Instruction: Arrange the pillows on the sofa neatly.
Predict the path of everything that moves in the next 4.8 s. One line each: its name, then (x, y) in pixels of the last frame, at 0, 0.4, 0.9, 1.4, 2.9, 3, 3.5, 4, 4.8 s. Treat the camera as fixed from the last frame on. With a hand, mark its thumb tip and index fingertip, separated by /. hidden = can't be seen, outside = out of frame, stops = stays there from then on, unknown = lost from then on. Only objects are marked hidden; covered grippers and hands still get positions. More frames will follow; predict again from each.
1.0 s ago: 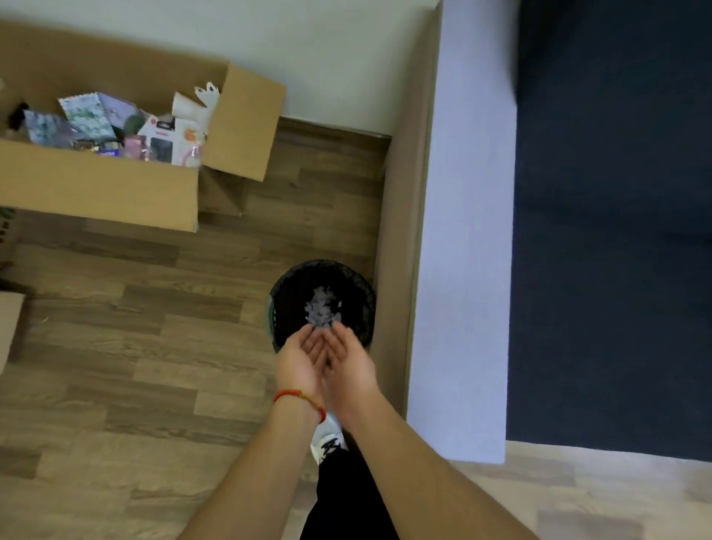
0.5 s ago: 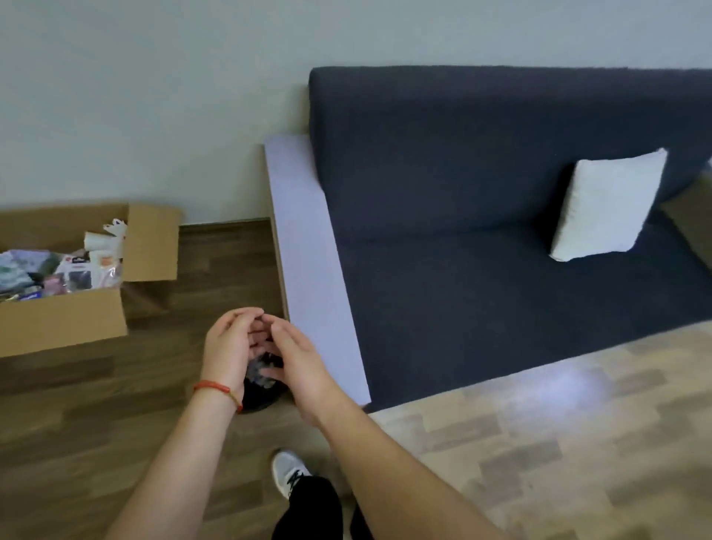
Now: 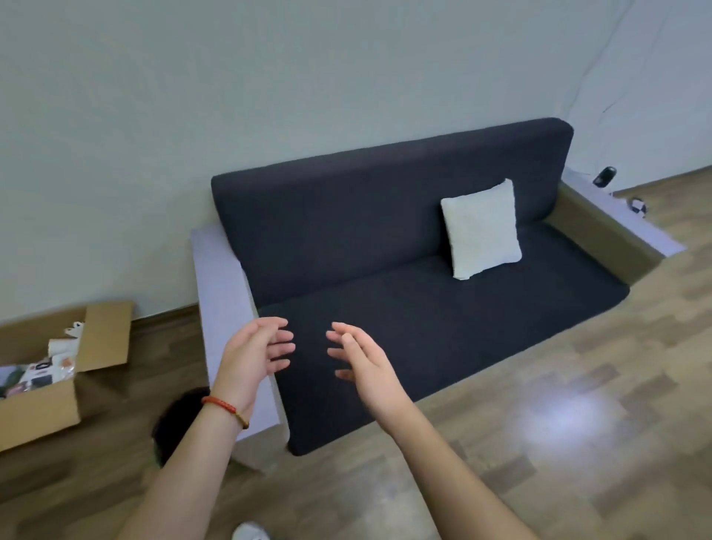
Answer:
white square pillow: (482, 229) (482, 229) (482, 229) (482, 229) (472, 229) (461, 231) (453, 230) (445, 233) (441, 237)
left hand: (272, 323)/(285, 324) (480, 352)/(494, 353) (512, 284)/(526, 286) (546, 173)/(545, 182) (461, 226)/(439, 224) (448, 228)/(428, 224) (443, 229)/(422, 236) (441, 235)/(439, 240) (444, 261)/(439, 256)
right hand: (346, 336)/(332, 325) (573, 363)/(555, 362) (611, 306)/(594, 303) (590, 206)/(581, 203) (497, 213)/(495, 207) (485, 215)/(486, 206) (473, 216)/(483, 205) (453, 235)/(467, 212) (458, 237)/(452, 242)

